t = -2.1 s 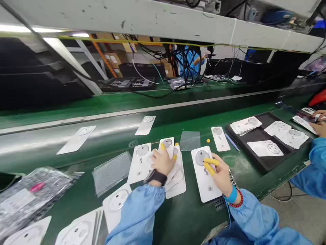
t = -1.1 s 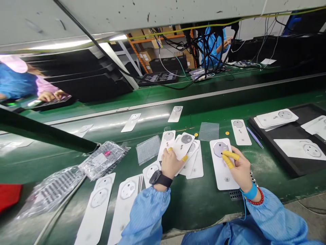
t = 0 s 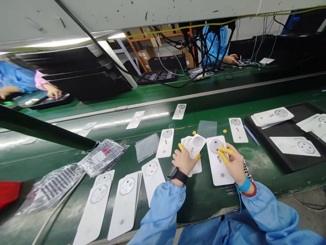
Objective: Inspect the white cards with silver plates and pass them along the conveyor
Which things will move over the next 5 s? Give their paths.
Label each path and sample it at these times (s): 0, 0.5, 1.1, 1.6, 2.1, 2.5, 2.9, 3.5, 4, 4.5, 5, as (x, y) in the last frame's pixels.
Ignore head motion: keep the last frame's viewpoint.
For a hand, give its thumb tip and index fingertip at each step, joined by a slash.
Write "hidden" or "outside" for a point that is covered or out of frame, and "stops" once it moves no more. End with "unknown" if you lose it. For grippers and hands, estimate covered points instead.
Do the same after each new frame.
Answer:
white card with silver plate: (220, 161) (220, 159) (216, 165) (208, 170) (203, 178) (222, 184) (222, 184) (222, 184) (213, 171) (216, 176) (218, 171)
sheet of black dot stickers: (233, 187) (233, 187) (233, 187) (233, 187) (236, 166) (230, 166) (227, 164) (228, 163) (236, 165) (237, 160) (237, 160)
left hand: (199, 154)/(183, 151) (195, 154)/(187, 154) (213, 154)/(214, 153) (208, 162)/(204, 159) (204, 154)/(206, 157) (231, 167)/(230, 170) (225, 167)/(224, 172) (223, 170)/(224, 172) (212, 158)/(202, 146) (217, 172)/(219, 166) (217, 175)/(223, 167)
right hand: (219, 152)/(218, 149) (220, 152)/(219, 148) (216, 155)/(217, 148) (209, 158)/(208, 153) (242, 170)/(238, 165) (237, 171)/(232, 163) (226, 167)/(223, 168) (232, 171)/(223, 168) (242, 160)/(239, 162) (217, 160)/(212, 158) (218, 164)/(222, 150)

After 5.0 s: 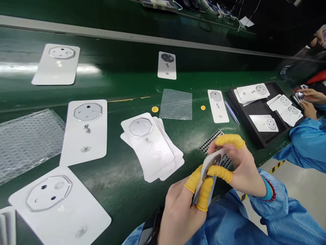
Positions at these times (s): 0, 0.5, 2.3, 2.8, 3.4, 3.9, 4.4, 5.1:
white card with silver plate: (208, 178) (205, 190) (261, 122) (265, 122) stops
white card with silver plate: (167, 65) (167, 65) (167, 65) (193, 118) (210, 153) (210, 153) (210, 153) (217, 175)
sheet of black dot stickers: (215, 146) (215, 146) (215, 146) (232, 141) (236, 153) (222, 152) (215, 150) (228, 148)
left hand: (205, 183)/(216, 171) (208, 177)/(209, 175) (184, 83)/(177, 75) unknown
right hand: (208, 168)/(215, 146) (206, 164)/(202, 151) (266, 123)/(266, 117) (228, 143)/(227, 132) (236, 157)/(228, 145) (215, 154)/(210, 155) (215, 155)/(207, 156) (224, 162)/(221, 160)

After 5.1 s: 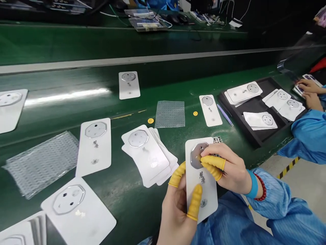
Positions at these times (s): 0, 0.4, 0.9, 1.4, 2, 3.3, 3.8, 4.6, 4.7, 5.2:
white card with silver plate: (201, 178) (198, 179) (202, 184) (203, 189) (198, 177) (195, 188) (197, 187) (195, 181) (195, 181) (195, 193)
left hand: (202, 183)/(188, 163) (199, 185)/(184, 164) (201, 182)/(188, 162) (203, 178)/(192, 165) (198, 166)/(193, 153) (203, 178)/(199, 178) (203, 182)/(202, 189) (191, 187)/(191, 171) (196, 185)/(194, 172) (198, 178)/(190, 168)
right hand: (206, 165)/(200, 164) (208, 176)/(198, 165) (207, 183)/(198, 168) (206, 188)/(199, 179) (200, 177)/(194, 159) (206, 175)/(200, 175) (209, 178)/(205, 183) (199, 186)/(203, 185) (205, 180)/(212, 184) (232, 172)/(231, 135)

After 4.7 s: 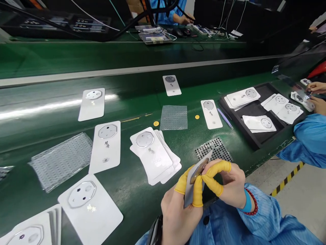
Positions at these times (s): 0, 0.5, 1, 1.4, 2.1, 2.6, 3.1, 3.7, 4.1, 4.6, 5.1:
white card with silver plate: (197, 179) (196, 189) (178, 184) (205, 183) (205, 183) (205, 183) (205, 183) (192, 181) (189, 186) (208, 198) (211, 206)
sheet of black dot stickers: (214, 150) (214, 150) (213, 150) (208, 154) (205, 154) (208, 156) (207, 154) (204, 156) (209, 148) stops
left hand: (198, 182)/(196, 170) (200, 174)/(192, 166) (175, 167)/(170, 156) (209, 164)/(207, 165) (200, 170)/(201, 169) (202, 170)/(200, 170) (203, 160)/(200, 165) (192, 158)/(191, 154) (186, 172)/(172, 156) (203, 189)/(203, 192) (211, 186)/(209, 172)
right hand: (205, 176)/(211, 179) (230, 168)/(229, 136) (222, 158)/(217, 153) (217, 164)/(213, 159) (209, 163)/(201, 165) (209, 163)/(200, 163) (215, 163)/(206, 164) (215, 152)/(210, 152) (212, 164)/(208, 164) (213, 176)/(197, 175) (211, 177)/(201, 177)

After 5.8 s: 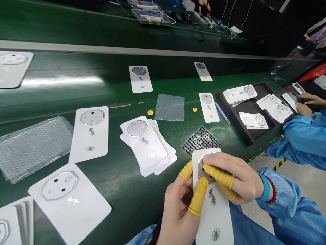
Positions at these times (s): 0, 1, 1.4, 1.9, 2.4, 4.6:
white card with silver plate: (212, 199) (192, 184) (195, 159) (248, 118) (251, 121) (253, 120)
left hand: (214, 186)/(210, 173) (189, 166)/(178, 158) (189, 138)/(178, 137) (210, 103)/(202, 96) (204, 82)/(200, 78) unknown
right hand: (220, 186)/(204, 172) (199, 174)/(195, 143) (196, 158)/(196, 126) (250, 120)/(250, 115) (249, 123)/(251, 123) (225, 121)/(228, 109)

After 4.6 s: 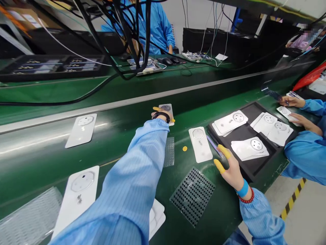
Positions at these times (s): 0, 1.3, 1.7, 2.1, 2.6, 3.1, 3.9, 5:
white card with silver plate: hidden hidden (165, 184) (187, 191) (187, 191) (187, 191) (187, 191) (188, 220)
sheet of black dot stickers: (193, 196) (193, 196) (202, 201) (204, 210) (197, 209) (194, 209) (198, 210) (198, 210)
right hand: (217, 160)/(218, 146) (205, 184)/(206, 165) (210, 189)/(200, 177) (203, 192)/(196, 187) (191, 203)/(187, 201) (191, 207)/(186, 204) (198, 212)/(185, 208) (185, 219)/(176, 222)

